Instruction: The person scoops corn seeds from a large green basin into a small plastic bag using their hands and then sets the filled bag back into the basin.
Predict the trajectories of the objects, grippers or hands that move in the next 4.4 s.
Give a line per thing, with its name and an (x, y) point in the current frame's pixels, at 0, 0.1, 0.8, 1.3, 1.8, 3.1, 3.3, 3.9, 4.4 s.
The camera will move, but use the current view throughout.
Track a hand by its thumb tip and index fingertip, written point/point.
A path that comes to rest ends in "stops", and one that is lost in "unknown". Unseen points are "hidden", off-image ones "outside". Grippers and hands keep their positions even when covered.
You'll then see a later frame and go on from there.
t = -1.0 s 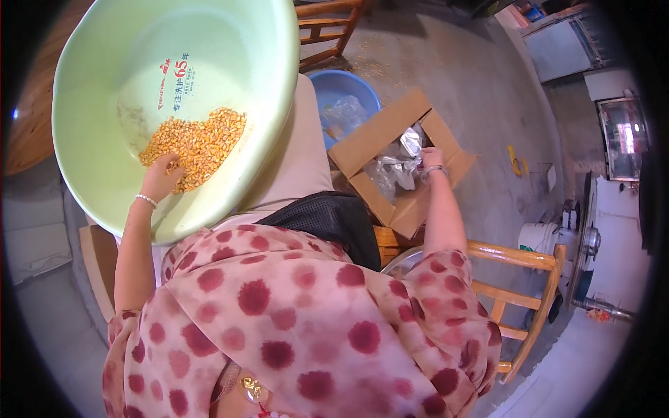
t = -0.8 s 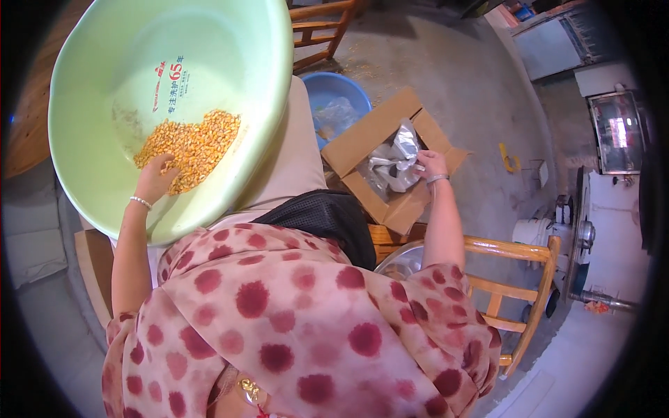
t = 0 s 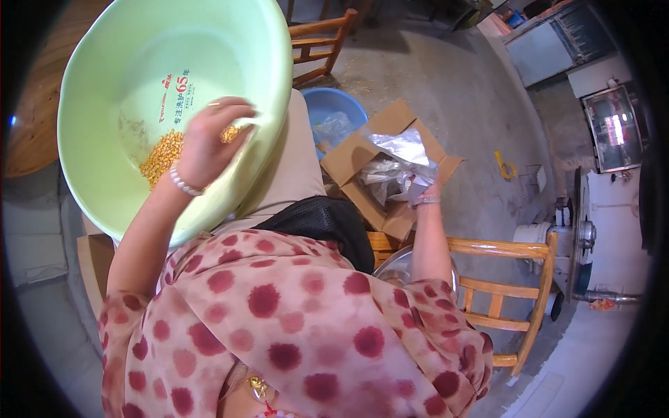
small clear plastic bag: (402, 148) (397, 148) (364, 170) (349, 161) (347, 159) (382, 158) (354, 164) (332, 141) (330, 121)
bunch of clear plastic bags: (395, 178) (394, 179) (384, 190) (373, 192) (366, 190) (376, 183) (378, 182) (359, 185) (361, 183)
left hand: (247, 130)/(250, 116) (286, 138)/(292, 121) (350, 156)/(341, 153) (350, 157)/(337, 156) (347, 151)/(338, 154) (376, 149)/(373, 116) (362, 144)/(355, 139) (312, 94)/(316, 90) (292, 79)/(298, 78)
right hand: (429, 162)/(422, 158) (424, 161)/(417, 158) (404, 149)/(403, 142) (367, 149)/(370, 139) (367, 149)/(372, 130) (430, 105)/(429, 103) (379, 130)/(380, 106) (365, 163)/(368, 162) (369, 159)/(369, 152)

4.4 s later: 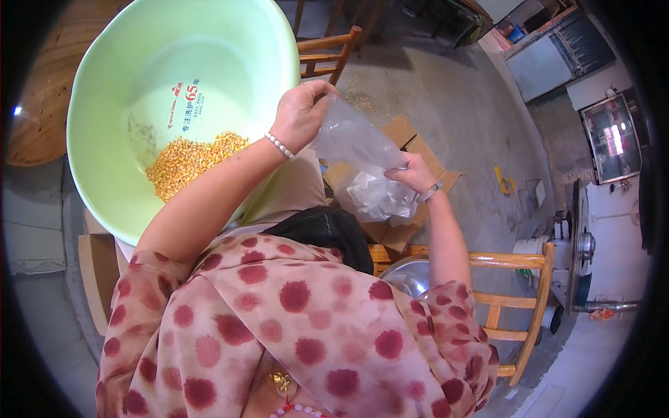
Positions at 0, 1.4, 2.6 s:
small clear plastic bag: (355, 138) (327, 139) (187, 115)
bunch of clear plastic bags: (378, 195) (366, 195) (391, 214)
left hand: (328, 98)/(332, 97) (298, 114)/(303, 105) (129, 123)/(134, 119)
right hand: (386, 174)/(386, 168) (363, 117)/(355, 126) (394, 191)/(391, 188)

